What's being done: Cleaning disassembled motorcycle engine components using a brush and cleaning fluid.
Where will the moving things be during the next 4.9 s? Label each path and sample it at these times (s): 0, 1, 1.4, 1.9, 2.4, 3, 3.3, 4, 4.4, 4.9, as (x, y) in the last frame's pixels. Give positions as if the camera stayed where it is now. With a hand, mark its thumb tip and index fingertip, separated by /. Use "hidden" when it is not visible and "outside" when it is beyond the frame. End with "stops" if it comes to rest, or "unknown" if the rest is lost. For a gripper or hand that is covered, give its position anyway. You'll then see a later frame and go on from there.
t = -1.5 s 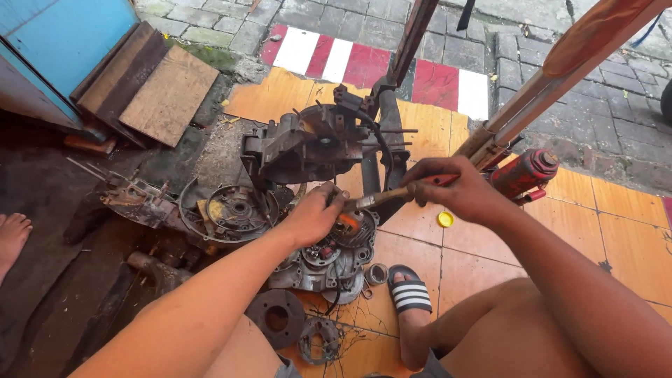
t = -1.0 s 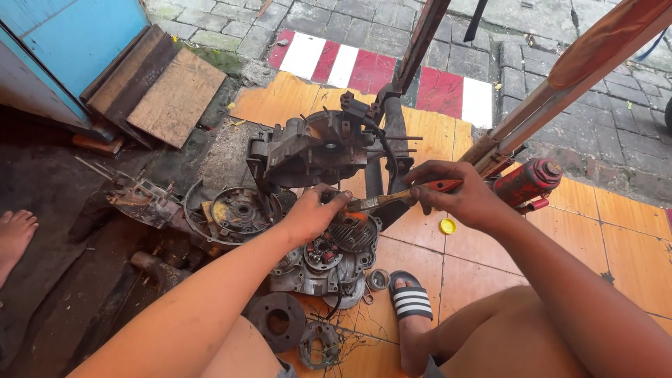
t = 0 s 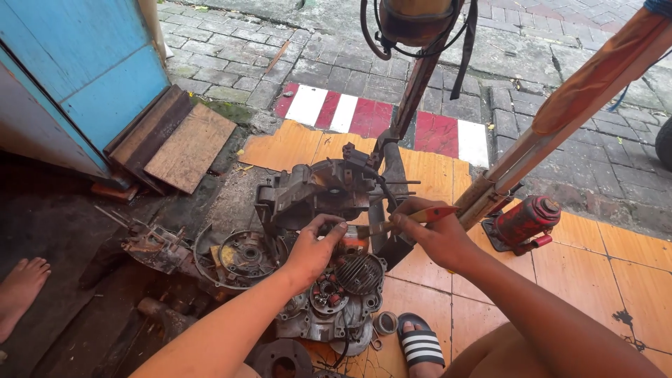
paintbrush with red-tipped wooden handle: (404, 220) (390, 232) (392, 234) (391, 232) (392, 239) (391, 233) (401, 230) (399, 229) (405, 231) (408, 226)
metal piston: (349, 238) (342, 240) (344, 240) (343, 241) (346, 243) (345, 246) (346, 242) (347, 248) (348, 256) (349, 263)
left hand: (344, 225)/(345, 224) (327, 218)/(327, 234) (329, 215)/(332, 238) (324, 215)/(329, 236) (326, 218)/(327, 238) (329, 216)/(330, 237) (330, 219)/(329, 238) (333, 231)/(342, 225) (331, 221)/(349, 229) (336, 231)/(348, 235)
right hand: (393, 216)/(390, 220) (385, 230)/(380, 231) (378, 231)/(374, 233) (378, 230)/(373, 229) (377, 237)/(373, 242) (382, 229)/(376, 235) (389, 226)/(386, 231) (393, 224)/(390, 231) (392, 228)/(389, 233) (397, 224)/(394, 229)

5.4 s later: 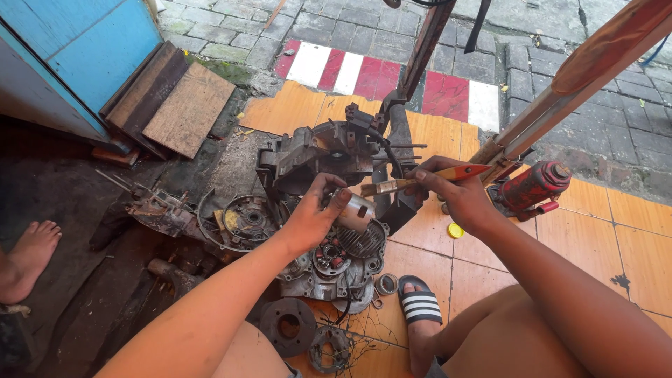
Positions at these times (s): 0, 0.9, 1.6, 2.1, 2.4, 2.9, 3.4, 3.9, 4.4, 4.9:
paintbrush with red-tipped wooden handle: (420, 181) (424, 188) (416, 194) (414, 193) (392, 219) (389, 206) (406, 185) (420, 184) (411, 195) (413, 194)
metal piston: (353, 210) (352, 216) (352, 219) (351, 218) (349, 208) (340, 203) (346, 205) (351, 208) (343, 209) (336, 204)
left hand: (345, 188)/(343, 186) (349, 232)/(357, 194) (350, 239)/(356, 202) (344, 208)/(351, 193) (345, 194)/(351, 189) (319, 182)/(325, 188) (337, 193)/(340, 186) (338, 198)/(346, 189) (324, 192)/(336, 187) (314, 182)/(331, 186)
right hand: (415, 173)/(408, 177) (420, 183)/(412, 186) (402, 192)/(397, 196) (403, 190)/(398, 192) (377, 218)/(370, 213) (378, 209)/(369, 202) (399, 180)/(394, 186) (409, 178)/(405, 184) (401, 188)/(396, 196) (406, 186)/(396, 192)

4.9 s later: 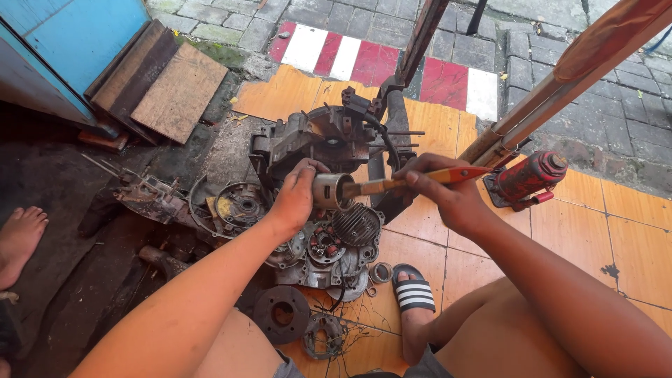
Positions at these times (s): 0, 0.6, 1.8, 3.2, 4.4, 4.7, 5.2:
paintbrush with red-tipped wooden handle: (412, 181) (407, 195) (416, 212) (426, 218) (422, 213) (419, 211) (425, 210)
metal piston: (332, 191) (328, 193) hidden hidden (357, 324) stops
left hand: (309, 168)/(327, 172) (313, 170)/(329, 177) (340, 306)/(326, 292) (372, 339)/(371, 313) (319, 258)/(317, 262) (323, 248)/(321, 262) (331, 243)/(317, 255)
right hand: (405, 173)/(394, 179) (396, 191)/(390, 192) (408, 218)/(397, 211) (416, 223)/(407, 216) (418, 215)/(409, 210) stops

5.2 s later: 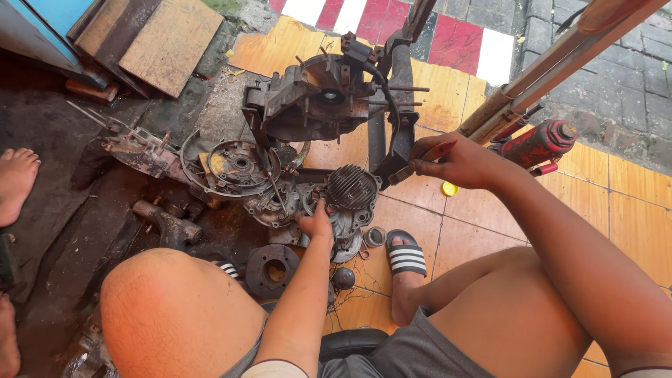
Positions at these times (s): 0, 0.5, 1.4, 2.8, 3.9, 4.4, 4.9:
paintbrush with red-tipped wooden handle: (418, 163) (418, 159) (409, 133) (378, 132) (373, 173) (364, 171) (351, 178)
round stator plate with copper coils: (319, 202) (314, 195) (332, 161) (292, 155) (286, 169) stops
left hand: (323, 201)/(309, 212) (306, 189)/(297, 193) (324, 214)/(331, 204) (331, 227)/(325, 207) (328, 227)/(322, 210) (325, 226)/(324, 214) (347, 223)/(332, 210)
right hand: (413, 167)/(406, 162) (415, 158)/(406, 154) (400, 140)/(396, 152) (363, 140)/(363, 148) (360, 185)/(348, 183) (353, 176)/(356, 182) (336, 191)/(329, 191)

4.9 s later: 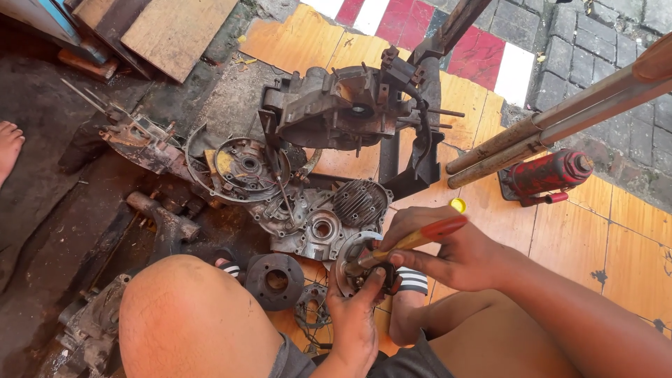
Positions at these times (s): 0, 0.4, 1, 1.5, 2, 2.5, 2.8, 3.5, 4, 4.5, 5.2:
paintbrush with red-tipped wooden handle: (407, 243) (404, 227) (408, 221) (410, 226) (448, 226) (424, 265) (421, 271) (416, 239) (429, 209) (405, 244) (393, 250)
round stator plate with copper coils: (365, 269) (366, 268) (364, 269) (367, 267) (370, 265) (362, 263) (360, 265) (352, 264) (349, 264) (336, 265) (329, 269)
left hand: (379, 268)/(360, 248) (374, 268)/(352, 246) (370, 268)/(350, 250) (382, 270)/(359, 243) (354, 259)/(371, 238) (340, 262)/(341, 243) (338, 264)/(343, 244) (337, 256)/(326, 235) (339, 257)/(323, 239) (329, 265)/(313, 245) (322, 270)/(307, 250)
right hand: (392, 257)/(380, 252) (394, 236)/(385, 232) (395, 231)/(388, 227) (400, 236)/(386, 233) (432, 240)/(419, 239) (412, 280)/(394, 274) (408, 285)/(390, 281) (404, 263)/(402, 265) (418, 223)/(421, 227) (402, 246)/(402, 241) (391, 253)/(387, 247)

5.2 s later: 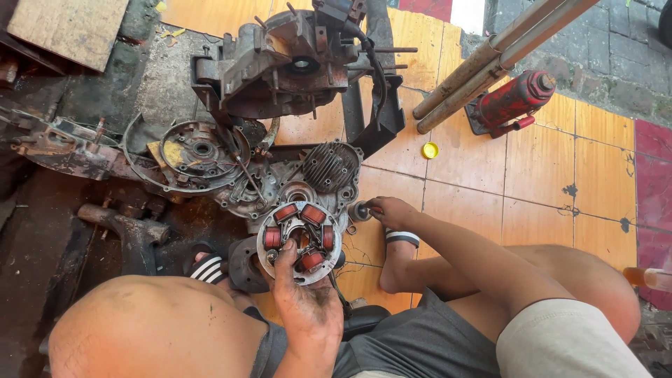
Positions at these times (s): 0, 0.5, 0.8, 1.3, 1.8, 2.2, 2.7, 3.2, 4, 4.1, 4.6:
paintbrush with red-tipped wooden handle: (373, 207) (389, 186) (416, 150) (398, 166) (405, 174) (402, 183) (407, 191) (414, 171) (414, 187) (396, 183) (398, 185)
round stator plate with copper coils: (299, 243) (303, 238) (307, 233) (306, 231) (315, 231) (318, 233) stops
left hand: (291, 246)/(273, 228) (294, 241)/(277, 220) (299, 235)/(271, 219) (296, 230)/(272, 212) (305, 229)/(284, 209) (308, 235)/(291, 212) (311, 241)/(304, 217) (315, 245)/(298, 220) (312, 243)/(301, 223) stops
right hand: (371, 211)/(366, 206) (394, 183)/(390, 185) (421, 148)/(414, 148) (394, 166)/(388, 170) (400, 183)/(395, 188) (401, 187)/(397, 194) (406, 183)/(401, 190) (417, 160)/(408, 165) (402, 183)/(395, 186) (402, 186)/(394, 189) (398, 187)/(389, 188)

